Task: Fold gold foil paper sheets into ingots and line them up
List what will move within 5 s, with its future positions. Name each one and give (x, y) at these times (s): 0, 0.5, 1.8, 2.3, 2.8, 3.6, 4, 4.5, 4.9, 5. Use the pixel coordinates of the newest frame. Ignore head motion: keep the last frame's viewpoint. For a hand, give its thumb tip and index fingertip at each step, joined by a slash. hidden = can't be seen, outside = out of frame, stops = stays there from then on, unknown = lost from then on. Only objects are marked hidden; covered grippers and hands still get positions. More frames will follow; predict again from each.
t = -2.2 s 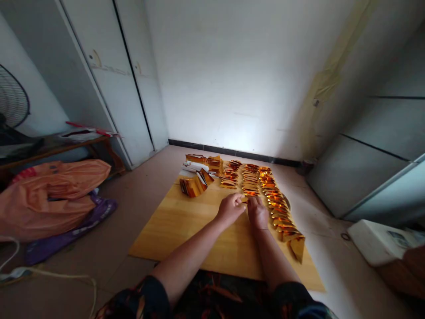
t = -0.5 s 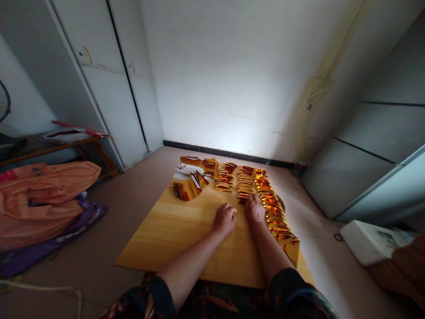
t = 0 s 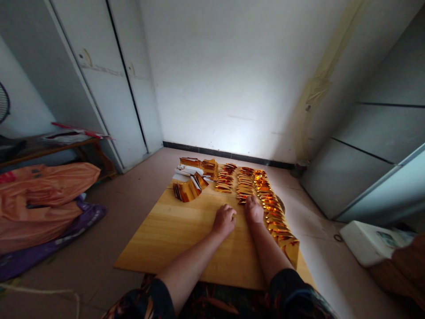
gold foil sheet with white back: hidden hidden hidden (181, 189) (181, 189) (221, 210) (222, 219) (220, 225) stops
left hand: (232, 218)/(236, 216) (232, 217)/(236, 217) (194, 201)/(194, 193) (189, 196)/(191, 198) (192, 195)/(190, 196) (216, 209)/(214, 195) (213, 220)/(220, 207) (212, 220)/(215, 221) (214, 222)/(224, 219) (214, 221)/(223, 218)
right hand: (249, 203)/(246, 203) (248, 203)/(246, 202) (220, 218)/(219, 222) (221, 219)/(220, 222) (220, 219)/(219, 222) (231, 203)/(228, 200) (230, 211)/(233, 199) (229, 213)/(228, 215) (225, 233)/(223, 219) (226, 238)/(223, 224)

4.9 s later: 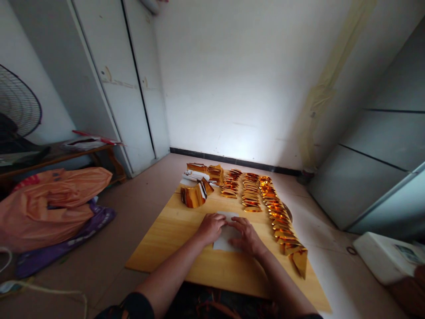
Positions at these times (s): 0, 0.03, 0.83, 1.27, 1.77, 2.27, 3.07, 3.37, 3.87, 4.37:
gold foil sheet with white back: (226, 231) (226, 232) (227, 216) stops
left hand: (220, 227)/(229, 224) (219, 227)/(228, 224) (221, 218)/(222, 219) (223, 221)/(220, 200) (221, 220)/(225, 213) (219, 219)/(226, 212) (222, 220)/(224, 221) (217, 216)/(222, 218) (219, 220)/(223, 216) (217, 221)/(223, 216)
right hand: (231, 239)/(228, 225) (231, 244)/(228, 229) (234, 216)/(234, 211) (237, 215)/(235, 209) (236, 213)/(234, 211) (237, 213)/(234, 209) (235, 212)/(233, 213) (235, 221)/(231, 223) (224, 221)/(231, 221) (233, 223)/(232, 223)

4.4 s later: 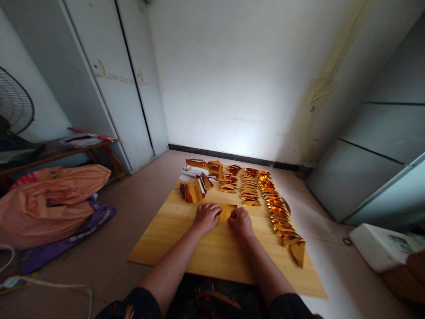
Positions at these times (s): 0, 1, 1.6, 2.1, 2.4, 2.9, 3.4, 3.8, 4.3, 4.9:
left hand: (218, 216)/(223, 211) (220, 217)/(224, 209) (222, 220)/(224, 211) (219, 211)/(221, 211) (218, 207)/(218, 205) (219, 207)/(218, 196) (218, 207)/(218, 195) (221, 207)/(223, 209) (222, 209)/(222, 208) (218, 209)/(222, 208)
right hand: (233, 218)/(232, 218) (233, 220)/(231, 220) (231, 216)/(229, 219) (230, 218)/(229, 216) (235, 208)/(234, 207) (236, 208)/(236, 202) (236, 209)/(234, 208) (234, 209)/(233, 211) (227, 210)/(232, 211) (239, 211)/(234, 211)

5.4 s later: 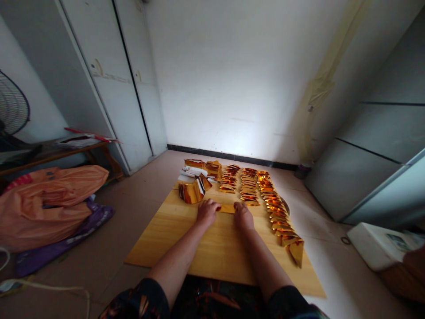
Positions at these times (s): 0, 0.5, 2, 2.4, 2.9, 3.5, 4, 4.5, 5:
right hand: (238, 210)/(234, 207) (237, 209)/(233, 206) (236, 215)/(233, 213) (237, 217)/(233, 213) (227, 219)/(225, 213) (226, 219)/(222, 211) (227, 220)/(227, 218) (231, 216)/(228, 216) (234, 211)/(231, 207)

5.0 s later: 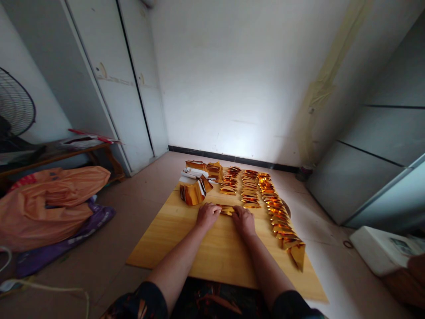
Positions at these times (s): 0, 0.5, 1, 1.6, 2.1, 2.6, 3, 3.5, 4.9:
gold foil sheet with white back: (226, 210) (226, 211) (226, 211) (226, 211) (227, 211) (227, 212) (228, 215) (228, 213) (227, 219)
left hand: (218, 210)/(222, 210) (218, 211)/(221, 208) (219, 210)/(221, 213) (222, 214)/(220, 212) (217, 213)/(221, 212) (216, 217)/(220, 214) (221, 217)/(219, 219) (219, 220)/(221, 206) (220, 229)/(222, 224)
right hand: (235, 213)/(232, 209) (235, 213)/(234, 213) (234, 213)/(232, 215) (230, 215)/(233, 215) (239, 216)/(234, 214) (238, 216)/(235, 216) (238, 221)/(234, 223) (237, 222)/(238, 206) (235, 228)/(235, 226)

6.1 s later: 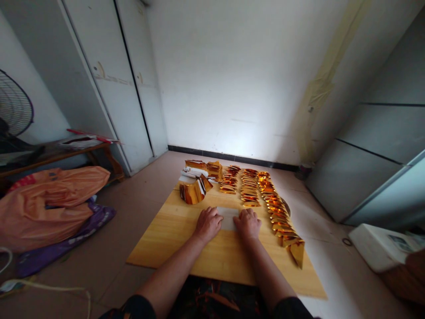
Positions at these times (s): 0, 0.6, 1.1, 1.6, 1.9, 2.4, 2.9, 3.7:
right hand: (238, 217)/(240, 218) (236, 212)/(235, 206) (234, 215)/(234, 212) (234, 214)/(232, 212) (236, 215)/(232, 204) (233, 216)/(229, 214) (228, 222)/(226, 221) (236, 227)/(235, 230)

